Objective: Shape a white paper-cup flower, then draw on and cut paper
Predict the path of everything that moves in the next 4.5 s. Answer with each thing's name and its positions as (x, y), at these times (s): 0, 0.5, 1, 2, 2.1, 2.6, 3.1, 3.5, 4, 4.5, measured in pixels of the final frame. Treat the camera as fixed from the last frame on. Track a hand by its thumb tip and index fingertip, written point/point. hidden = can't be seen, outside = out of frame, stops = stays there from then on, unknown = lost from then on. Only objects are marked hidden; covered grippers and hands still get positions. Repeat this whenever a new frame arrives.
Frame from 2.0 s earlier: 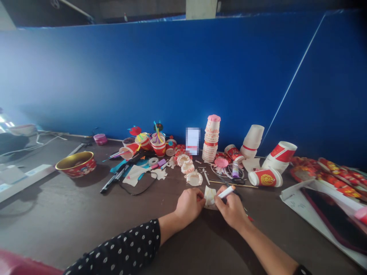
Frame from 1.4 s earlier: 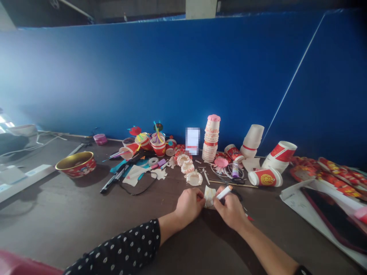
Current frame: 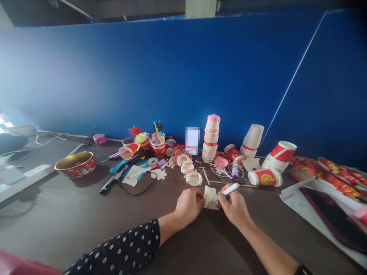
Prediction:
right hand: (219, 192)/(222, 197) (220, 190)/(222, 196) (224, 185)/(227, 190) (223, 186)/(224, 190) (221, 187)/(222, 191) (220, 188)/(221, 193) stops

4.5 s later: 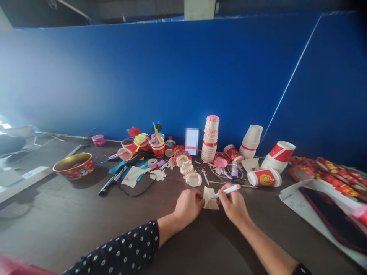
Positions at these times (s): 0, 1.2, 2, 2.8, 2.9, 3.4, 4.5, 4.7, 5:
left hand: (201, 201)/(202, 201) (203, 201)/(203, 201) (202, 201)/(203, 202) (202, 201)/(203, 201) (202, 201)/(203, 201) (202, 200)/(203, 201) (204, 198)/(209, 198) (203, 201)/(203, 180) (204, 204)/(203, 177)
right hand: (219, 190)/(221, 195) (215, 191)/(216, 195) (217, 192)/(219, 197) (218, 188)/(219, 192) (217, 188)/(218, 192) (220, 187)/(222, 190) (216, 193)/(216, 199) (214, 194)/(215, 198) (213, 194)/(215, 204)

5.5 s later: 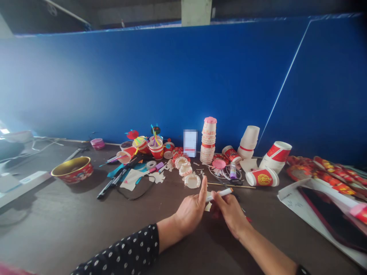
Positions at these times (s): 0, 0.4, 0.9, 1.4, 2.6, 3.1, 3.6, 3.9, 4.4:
small white paper piece: (208, 202) (208, 202) (209, 202) (209, 201) (201, 185) (207, 188) (207, 190) (205, 191) (209, 186)
white marker with orange ends: (218, 195) (247, 191) (247, 198) stops
black scissors: hidden (231, 194) (233, 184) (228, 187) (224, 192) (220, 189) (219, 189) (217, 191) (220, 190)
left hand: (204, 206)/(204, 180) (206, 198)/(201, 180) (202, 203)/(200, 183) (200, 201)/(202, 200) (198, 189)/(195, 189) (206, 191)/(201, 191) (202, 186)/(201, 189) (201, 185)/(198, 191) (209, 194)/(207, 192)
right hand: (212, 192)/(212, 206) (243, 178)/(241, 185) (239, 189)/(236, 178) (235, 192)/(228, 181) (219, 190)/(220, 182) (215, 193)/(218, 186) (215, 192)/(217, 187) (213, 196)/(215, 189) (214, 194)/(218, 186)

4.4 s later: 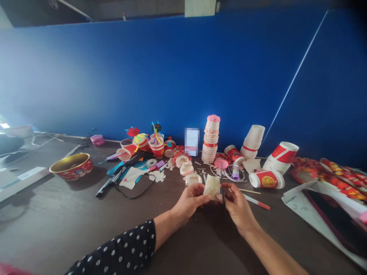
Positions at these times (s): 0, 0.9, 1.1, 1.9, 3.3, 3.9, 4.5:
small white paper piece: (212, 187) (206, 192) (205, 192) (202, 191) (204, 197) (204, 200) (205, 202)
black scissors: (222, 191) (216, 195) (215, 195) (216, 198) (219, 197) stops
left hand: (212, 195)/(209, 192) (209, 190)/(211, 190) (208, 190)/(209, 190) (205, 189)/(206, 186) (203, 198)/(203, 185) (202, 202)/(205, 189) (203, 202)/(203, 185)
right hand: (217, 195)/(220, 187) (213, 199)/(215, 191) (212, 201)/(214, 192) (212, 198)/(216, 194) (225, 203)/(220, 193) (225, 203)/(222, 196) (224, 202)/(222, 195)

